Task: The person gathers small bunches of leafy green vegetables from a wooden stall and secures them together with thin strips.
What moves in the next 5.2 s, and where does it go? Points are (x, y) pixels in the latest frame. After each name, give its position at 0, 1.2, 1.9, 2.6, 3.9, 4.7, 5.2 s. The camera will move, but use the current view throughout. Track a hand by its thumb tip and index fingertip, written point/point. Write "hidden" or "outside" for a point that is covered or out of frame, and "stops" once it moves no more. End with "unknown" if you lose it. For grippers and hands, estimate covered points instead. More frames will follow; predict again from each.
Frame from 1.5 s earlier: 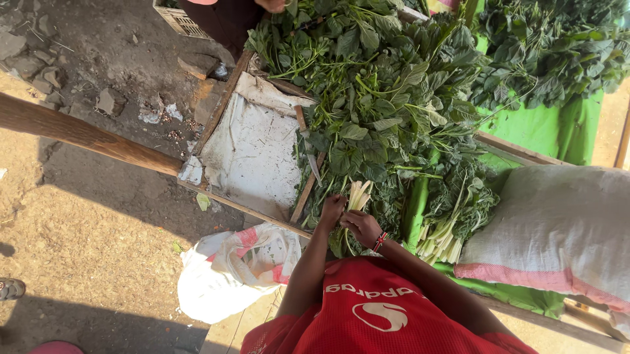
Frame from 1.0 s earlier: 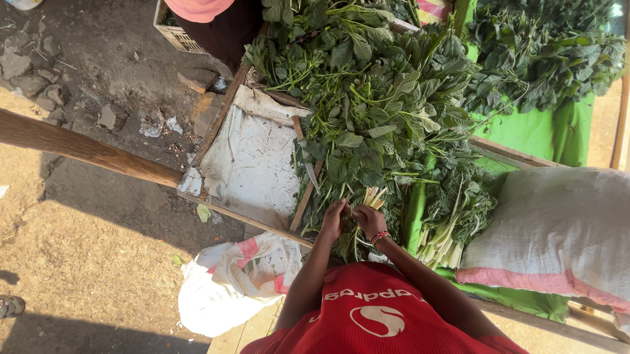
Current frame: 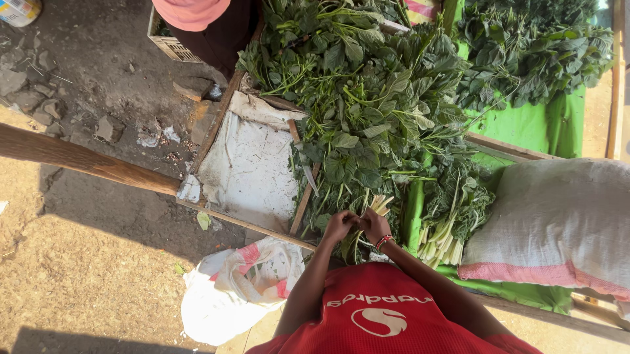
bunch of white-stemmed leafy greens: (368, 218) (368, 226) (366, 223) (361, 223) (362, 217) (366, 218) (351, 229)
left hand: (359, 217)/(358, 217) (358, 222)/(359, 219) (360, 217)/(356, 225) (354, 207)/(351, 214) (350, 206)/(351, 211) (365, 217)/(361, 218) (346, 214)/(346, 223)
right hand: (358, 220)/(365, 220) (362, 225)/(358, 222) (360, 227)/(359, 222) (354, 233)/(355, 230) (357, 220)/(357, 220) (358, 216)/(359, 213) (337, 195)/(337, 191)

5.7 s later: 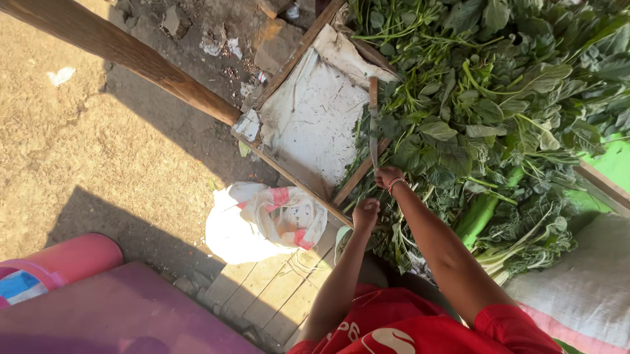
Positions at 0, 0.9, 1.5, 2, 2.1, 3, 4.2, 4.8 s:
bunch of white-stemmed leafy greens: (396, 224) (396, 224) (396, 224) (398, 204) (396, 203) (395, 209) (398, 212) (390, 202)
knife with wooden handle: (373, 126) (385, 168) (424, 243) (456, 233) (450, 240) (436, 228) (423, 234) (430, 242)
left hand: (379, 203)/(377, 201) (371, 213)/(375, 212) (383, 227)/(392, 241) (402, 220)/(398, 221) (398, 214)/(396, 216) (384, 201)/(384, 205) (388, 201)/(390, 203) (385, 169)/(386, 149)
right hand: (373, 166)/(371, 169) (389, 228)/(393, 212) (437, 235)/(429, 223) (458, 250)/(453, 262) (452, 251)/(449, 260) (443, 249)/(442, 230) (430, 245)/(423, 231) (436, 256)/(430, 240)

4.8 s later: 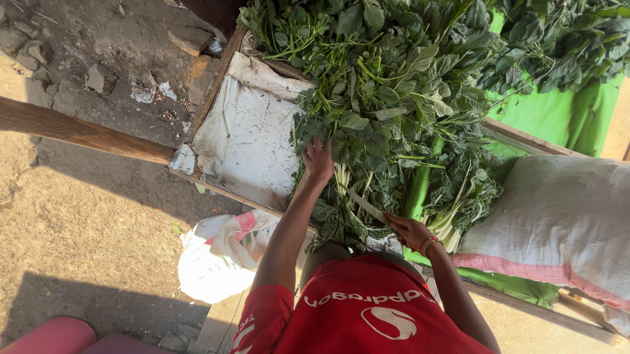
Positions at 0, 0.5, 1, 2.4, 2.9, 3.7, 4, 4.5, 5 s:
bunch of white-stemmed leafy greens: (343, 187) (349, 188) (353, 195) (300, 206) (299, 203) (315, 187) (337, 186) (364, 200) (353, 198)
knife with wooden handle: (374, 211) (390, 196) (395, 183) (323, 171) (307, 180) (299, 177) stops
left hand: (331, 158)/(327, 140) (356, 193)/(343, 190) (362, 198)/(352, 188) (306, 198)/(305, 194) (308, 197)/(308, 199) (325, 184)/(320, 175) (348, 180)/(346, 181) (372, 201)/(367, 195) (366, 195)/(359, 189)
right hand: (391, 225)/(384, 212) (405, 222)/(403, 220) (404, 209)/(404, 193) (330, 189)/(339, 184) (311, 198)/(307, 179) (337, 180)/(334, 177) (366, 181)/(362, 178) (389, 178)/(385, 177) (379, 192)/(373, 200)

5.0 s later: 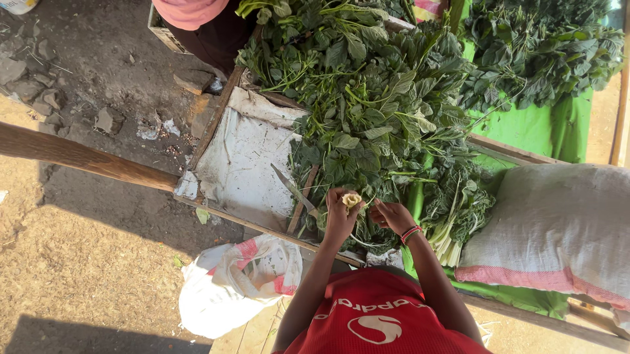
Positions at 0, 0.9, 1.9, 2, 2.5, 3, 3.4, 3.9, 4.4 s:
bunch of white-stemmed leafy greens: (351, 206) (397, 232) (456, 211) (454, 209) (456, 217) stops
knife with wooden handle: (297, 194) (297, 194) (297, 194) (297, 194) (297, 194) (297, 194) (305, 193) (303, 181) (293, 181)
left hand: (364, 202)/(357, 197) (389, 252)/(403, 241) (459, 229)/(457, 218) (460, 232)/(454, 219) (427, 232)/(413, 225) (395, 214)/(386, 207) (342, 218)/(319, 215) (307, 213)/(296, 210) (339, 218)/(324, 209)
right hand: (377, 201)/(372, 209) (405, 233)/(397, 230) (453, 217)/(459, 211) (452, 212)/(457, 211) (450, 211)/(457, 214) (429, 211)/(452, 211) (369, 220)/(369, 217) (355, 225)/(355, 221) (339, 245)/(339, 230)

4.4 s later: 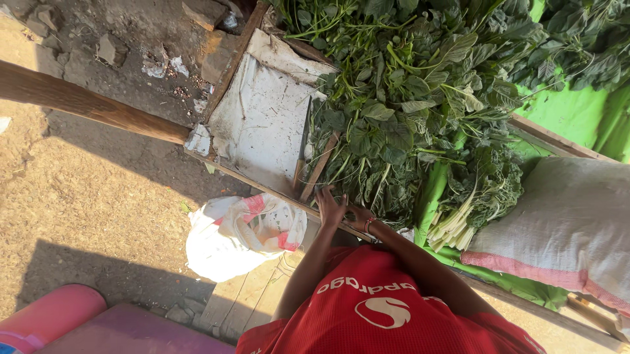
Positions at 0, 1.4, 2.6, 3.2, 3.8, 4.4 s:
small bunch of white-stemmed leaves: hidden (345, 204) (345, 206) (351, 216) stops
left hand: (343, 195)/(329, 185) (339, 181)/(350, 184) (346, 190)/(351, 190) (349, 197)/(359, 200) (350, 192)/(360, 195) (347, 192)/(360, 197)
right hand: (340, 222)/(342, 207) (361, 216)/(360, 213) (390, 197)/(385, 198) (355, 207)/(345, 197) (356, 213)/(359, 200) (366, 191)/(364, 182)

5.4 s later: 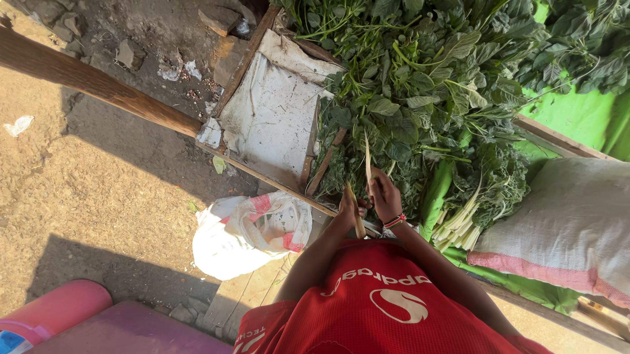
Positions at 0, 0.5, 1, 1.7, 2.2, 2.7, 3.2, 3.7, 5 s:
large green leaf with white stalk: hidden hidden hidden hidden (400, 177) (397, 179) (341, 144) (339, 146) (351, 178)
left hand: (345, 184)/(363, 197) (344, 181)/(365, 193) (346, 186)/(360, 190) (351, 186)/(358, 189) (353, 184)/(359, 189) (347, 181)/(356, 187) (344, 184)/(351, 189) (341, 186)/(348, 190) (355, 185)/(364, 182)
right hand: (372, 183)/(370, 170) (359, 212)/(357, 200) (388, 187)/(384, 180) (389, 176)/(402, 169) (395, 176)/(398, 179) (418, 189)/(412, 190) (373, 170)/(378, 164) (362, 172)/(371, 163) (367, 210)/(366, 195)

